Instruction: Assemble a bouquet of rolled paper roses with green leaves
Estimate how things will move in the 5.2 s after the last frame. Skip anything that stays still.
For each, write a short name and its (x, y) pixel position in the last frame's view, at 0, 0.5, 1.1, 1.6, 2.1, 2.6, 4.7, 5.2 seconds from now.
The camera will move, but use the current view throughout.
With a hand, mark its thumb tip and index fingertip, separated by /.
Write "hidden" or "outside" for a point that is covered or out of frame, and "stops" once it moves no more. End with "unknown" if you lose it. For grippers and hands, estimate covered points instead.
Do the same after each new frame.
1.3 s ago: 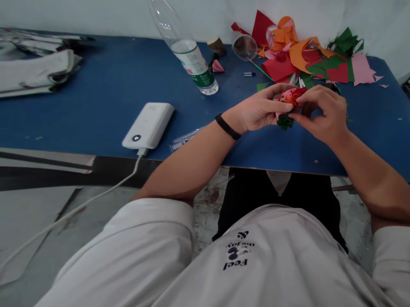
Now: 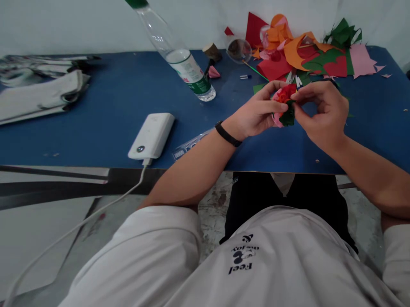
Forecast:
dark green rolled paper piece: (288, 117) (287, 116) (286, 118) (290, 115) (287, 116) (290, 116) (291, 99) (292, 104)
left hand: (290, 106)/(285, 87) (288, 107)/(285, 84) (291, 105)/(288, 80) (293, 106)/(286, 79) (288, 107)/(285, 85) (292, 106)/(288, 88) (288, 114)/(283, 88) (289, 118)/(287, 96)
right hand: (288, 105)/(293, 94) (290, 104)/(296, 93) (290, 105)/(288, 107) (293, 102)/(290, 103) (292, 106)/(292, 100) (301, 100)/(292, 105) (289, 106)/(293, 105) (292, 102)/(292, 100)

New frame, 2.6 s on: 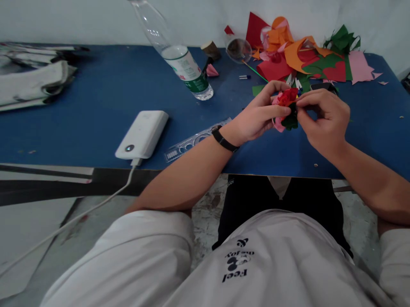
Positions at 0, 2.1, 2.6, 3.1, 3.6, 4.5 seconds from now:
dark green rolled paper piece: (290, 119) (291, 102) (292, 107) (292, 110) (290, 111) (286, 109)
left hand: (293, 110)/(289, 91) (289, 117)/(284, 90) (289, 121)/(288, 99) (291, 119)/(286, 102) (283, 125)/(293, 101) (275, 134)/(289, 87)
right hand: (303, 104)/(293, 109) (290, 109)/(294, 108) (292, 105)/(292, 103) (290, 100)/(293, 103) (287, 102)/(297, 105) (293, 118)/(291, 110)

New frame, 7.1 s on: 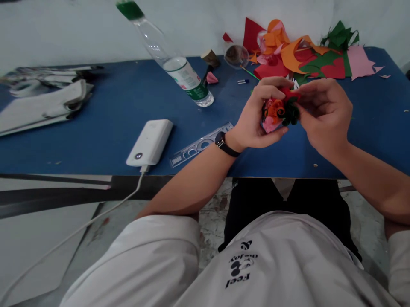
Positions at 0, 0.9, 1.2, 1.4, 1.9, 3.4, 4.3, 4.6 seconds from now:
dark green rolled paper piece: (290, 113) (289, 116) (288, 111) (285, 111) (282, 108) (281, 109) (281, 108) (284, 110)
left hand: (281, 146)/(282, 98) (285, 131)/(291, 105) (282, 132)/(286, 100) (278, 133)/(279, 103) (281, 135)/(280, 102) (282, 133)/(288, 101) (282, 129)/(287, 99) (283, 128)/(291, 100)
right hand: (286, 100)/(294, 92) (293, 104)/(293, 101) (287, 99)/(289, 98) (285, 100)/(289, 97) (281, 99)/(287, 99) (286, 106)/(289, 102) (288, 105)/(289, 100) (291, 106)/(289, 104)

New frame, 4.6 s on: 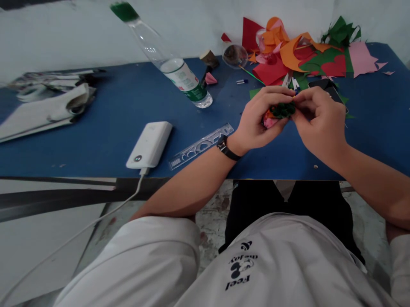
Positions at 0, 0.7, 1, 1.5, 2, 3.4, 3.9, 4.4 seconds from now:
bouquet of rolled paper roses: (277, 114) (278, 114) (278, 115) (276, 115) (281, 103) (277, 104) stops
dark green rolled paper piece: (283, 110) (283, 109) (283, 112) (281, 115) (287, 106) (287, 119) (286, 116) (285, 112)
left hand: (282, 129)/(289, 100) (283, 127)/(291, 99) (283, 129)/(292, 101) (278, 145)/(284, 103) (282, 134)/(285, 86) unknown
right hand: (290, 105)/(288, 104) (282, 101)/(288, 103) (277, 105)/(288, 105) (285, 114)/(288, 105) (294, 105)/(288, 99) (293, 104)/(288, 103) (292, 102)/(288, 103) (277, 125)/(286, 100)

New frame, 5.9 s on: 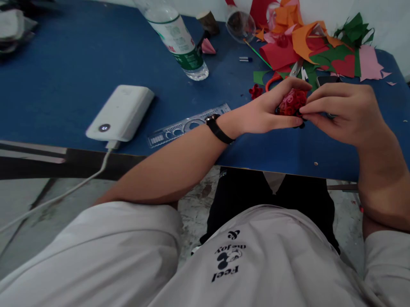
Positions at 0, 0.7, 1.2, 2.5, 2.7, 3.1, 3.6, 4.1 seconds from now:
bouquet of rolled paper roses: (292, 103) (293, 91) (288, 92) (288, 85) (291, 87) (293, 90) (292, 93) (287, 103)
dark green rolled paper piece: (301, 122) (304, 107) hidden (301, 84) (304, 88) (309, 87) hidden hidden
left hand: (299, 122)/(304, 87) (303, 92)/(294, 74) (301, 102)/(286, 73) (285, 68)/(285, 69) (286, 68)/(290, 62) (289, 72)/(292, 81) (286, 72)/(291, 73) (292, 101)/(294, 83)
right hand: (298, 119)/(299, 119) (298, 94)/(309, 92) (301, 89)/(304, 95) (299, 109)/(314, 74) (282, 123)/(306, 68) (290, 117)/(305, 76) (305, 101)/(310, 75) (295, 116)/(297, 86)

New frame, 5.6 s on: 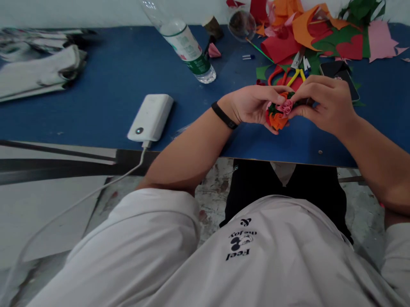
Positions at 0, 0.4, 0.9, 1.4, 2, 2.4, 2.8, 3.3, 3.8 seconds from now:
bouquet of rolled paper roses: (281, 112) (280, 113) (283, 104) (284, 102) (288, 98) (293, 97) (299, 99) (295, 95) (293, 104)
left hand: (284, 101)/(296, 97) (282, 105)/(296, 97) (286, 99)/(292, 87) (289, 97)/(293, 86) (296, 94)/(292, 83) (303, 90)/(295, 82) (309, 93)/(296, 84) (302, 91)/(292, 82) (301, 78)/(293, 87)
right hand: (283, 115)/(284, 106) (283, 106)/(290, 108) (295, 91)/(298, 95) (297, 91)/(292, 90) (307, 93)/(299, 94) (309, 91)/(302, 90) (303, 86)/(314, 78) (301, 78)/(309, 79) (298, 88)/(303, 90)

